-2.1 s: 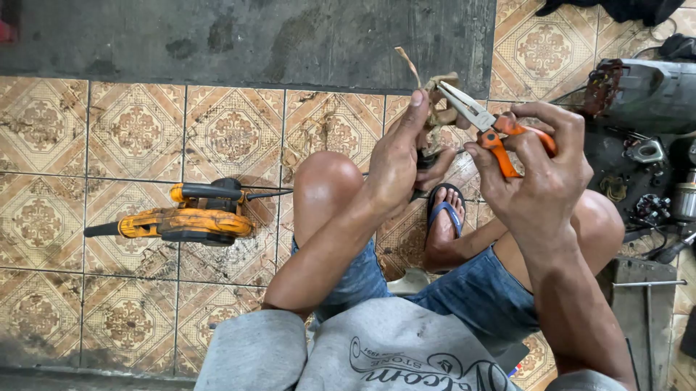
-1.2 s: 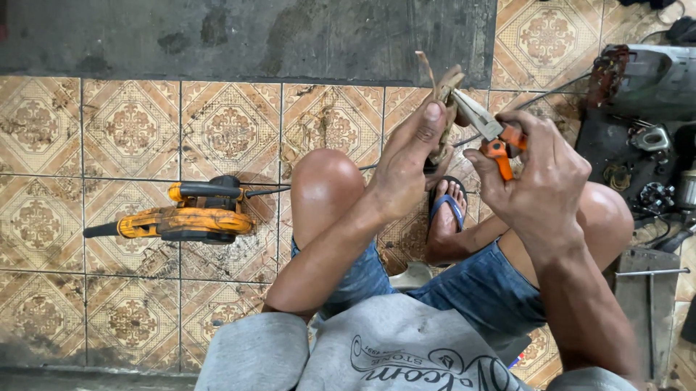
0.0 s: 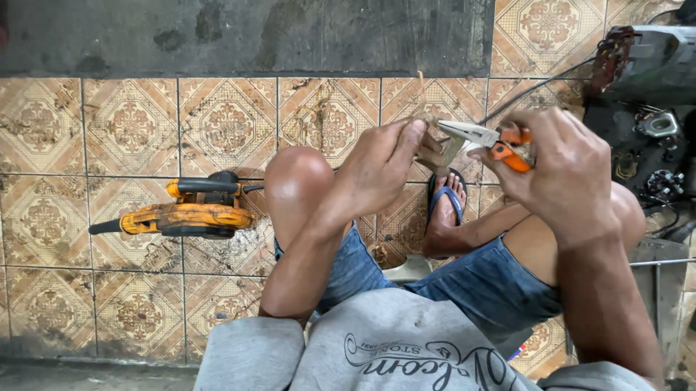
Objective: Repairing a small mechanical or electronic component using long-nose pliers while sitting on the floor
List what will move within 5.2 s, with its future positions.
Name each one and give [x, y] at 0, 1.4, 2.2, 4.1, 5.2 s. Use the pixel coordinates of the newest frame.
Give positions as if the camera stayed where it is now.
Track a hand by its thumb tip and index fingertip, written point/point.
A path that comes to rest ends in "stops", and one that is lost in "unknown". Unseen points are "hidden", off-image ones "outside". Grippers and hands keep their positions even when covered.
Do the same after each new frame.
orange-handled long-nose pliers: [492, 139] [460, 125] [457, 111] [559, 79] [449, 93]
tape-wrapped motor field coil: [437, 144] [419, 101] [409, 117] [409, 89] [403, 99]
left hand: [422, 122]/[440, 151] [411, 105]/[419, 96] [397, 97]/[425, 114] [382, 84]/[414, 94] [388, 85]/[417, 107]
right hand: [474, 148]/[511, 125] [449, 142]/[475, 146] [440, 131]/[484, 78] [539, 91]/[566, 99] [432, 107]/[470, 94]

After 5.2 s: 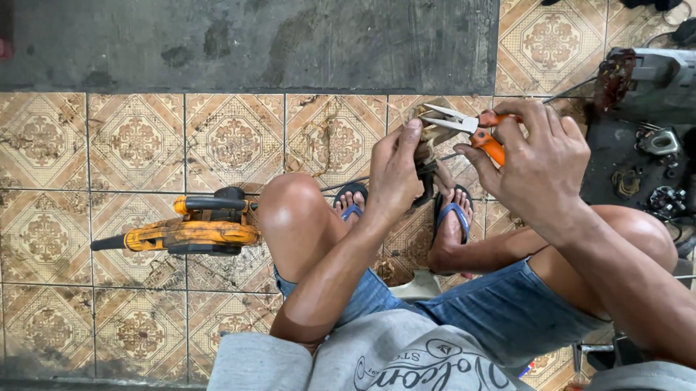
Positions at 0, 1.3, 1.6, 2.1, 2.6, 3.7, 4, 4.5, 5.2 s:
orange-handled long-nose pliers: [475, 126] [489, 159] [500, 131] [541, 112] [536, 109] [505, 140] [514, 146] [513, 129] [480, 143]
tape-wrapped motor field coil: [431, 133] [449, 158] [448, 151] [446, 137] [455, 134] [454, 134] [456, 135] [455, 138] [446, 140]
left hand: [418, 120]/[444, 140] [439, 142]/[458, 160] [437, 138]/[453, 153] [429, 133]/[452, 137] [433, 129]/[462, 134] [431, 128]/[459, 134] [443, 130]/[463, 135] [447, 135]/[458, 133] [424, 135]/[447, 161]
right hand: [459, 139]/[497, 128] [503, 146]/[498, 179] [490, 144]/[519, 141] [576, 103]/[530, 129] [553, 122]/[510, 122] [495, 167]/[513, 180] [497, 169]/[511, 184] [504, 152]/[512, 164] [474, 167]/[489, 151]

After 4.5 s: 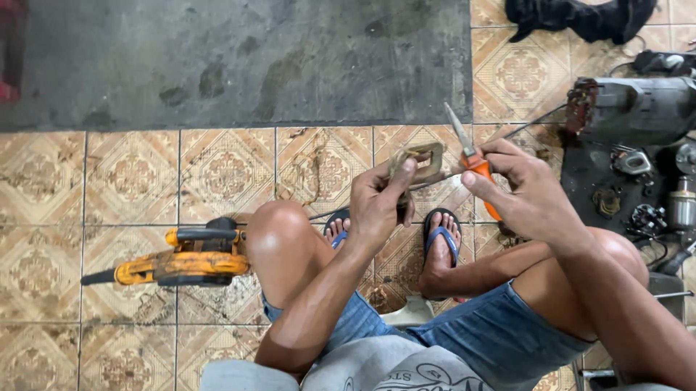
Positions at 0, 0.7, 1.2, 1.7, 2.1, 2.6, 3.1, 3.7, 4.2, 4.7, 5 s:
orange-handled long-nose pliers: [471, 155] [444, 169] [446, 172] [439, 170] [438, 171] [513, 152] [476, 170] [451, 163] [451, 165] [438, 166] [437, 162]
tape-wrapped motor field coil: [420, 165] [411, 167] [415, 172] [416, 175] [416, 176] [419, 176] [421, 173] [419, 177] [421, 176] [416, 179] [416, 173]
left hand: [412, 162]/[424, 161] [391, 163]/[413, 186] [401, 169]/[422, 183] [399, 167]/[418, 178] [405, 163]/[421, 176] [398, 166]/[418, 177] [400, 166]/[423, 176] [401, 165]/[424, 184] [407, 169]/[427, 181] [408, 171]/[421, 188] [407, 175]/[416, 185]
right hand: [464, 177]/[475, 187] [440, 191]/[452, 176] [446, 193]/[444, 149] [454, 183]/[437, 144] [456, 183]/[429, 149] [497, 175]/[494, 164] [469, 187]/[469, 136] [469, 179]/[450, 135] [474, 171]/[449, 137] [468, 173]/[431, 143] [469, 183]/[438, 147]

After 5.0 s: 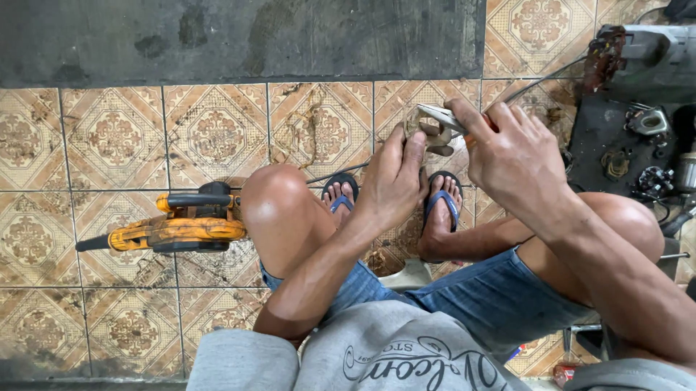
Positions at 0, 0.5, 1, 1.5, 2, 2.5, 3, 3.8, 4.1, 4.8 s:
orange-handled long-nose pliers: [451, 119] [464, 121] [480, 131] [475, 140] [475, 134] [483, 143] [492, 157] [506, 158] [495, 159] [474, 161]
tape-wrapped motor field coil: [430, 131] [425, 129] [437, 146] [446, 152] [438, 150] [431, 145] [434, 158] [468, 167] [446, 158] [428, 157]
left hand: [420, 133]/[428, 146] [424, 139]/[423, 143] [430, 143]/[422, 148] [431, 140]/[433, 165] [427, 133]/[438, 156] [440, 146]/[428, 139] [440, 168]/[432, 152] [460, 181]/[463, 129] [463, 185]/[463, 128] [444, 185]/[443, 135]
right hand: [486, 143]/[455, 101] [489, 146]/[456, 94] [499, 140]/[465, 101] [492, 153]/[460, 113] [502, 148]/[466, 103] [471, 153]/[475, 128] [474, 166]/[483, 158] [518, 150]/[509, 142] [510, 159]/[501, 150] [492, 165]/[485, 156]

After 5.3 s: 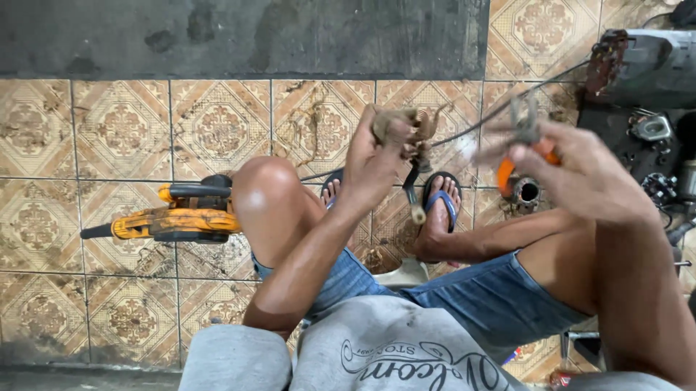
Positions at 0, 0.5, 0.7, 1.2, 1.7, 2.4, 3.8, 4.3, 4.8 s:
orange-handled long-nose pliers: [525, 136] [451, 165] [455, 161] [462, 174] [471, 178] [450, 170] [509, 113] [512, 115] [474, 147]
tape-wrapped motor field coil: [399, 128] [422, 135] [427, 136] [425, 156] [429, 168] [427, 155] [434, 124] [438, 118] [430, 123]
left hand: [402, 123]/[408, 118] [393, 120]/[424, 121] [405, 129]/[421, 131] [419, 129]/[437, 110] [430, 134]/[444, 110] [420, 121]/[436, 107] [446, 128]/[432, 90] [422, 125]/[434, 129] [419, 124]/[412, 142]
right hand: [507, 153]/[486, 142] [446, 183]/[431, 195] [449, 178]/[460, 206] [447, 202]/[472, 196] [474, 191]/[494, 176] [474, 174]/[478, 168] [453, 143]/[474, 129] [487, 131]/[473, 114] [471, 160]/[475, 134]

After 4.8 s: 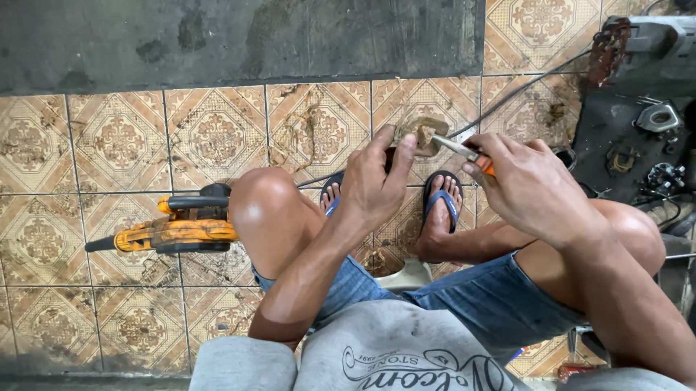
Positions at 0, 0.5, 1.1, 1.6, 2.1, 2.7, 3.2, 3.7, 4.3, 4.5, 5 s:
orange-handled long-nose pliers: [471, 155] [479, 164] [488, 175] [508, 152] [471, 136] [467, 133] [467, 134] stops
tape-wrapped motor field coil: [424, 136] [440, 150] [445, 161] [414, 138] [425, 140] [432, 148] stops
left hand: [412, 138]/[406, 154] [415, 143]/[418, 156] [414, 148]/[429, 161] [384, 136]/[398, 138] [407, 135]/[423, 147] [415, 142]/[420, 163] [416, 141]/[403, 141] [416, 142]/[416, 162] [421, 144]/[412, 168] [422, 146]/[414, 164] [420, 143]/[408, 141]
right hand: [469, 169]/[472, 141] [450, 183]/[470, 170] [466, 206]/[470, 214] [491, 166]/[483, 163] [467, 148]/[469, 98] [460, 157]/[464, 103] [465, 149]/[463, 93] [466, 148]/[461, 100] [465, 149]/[471, 103] [465, 150]/[473, 108] [463, 150]/[483, 101]

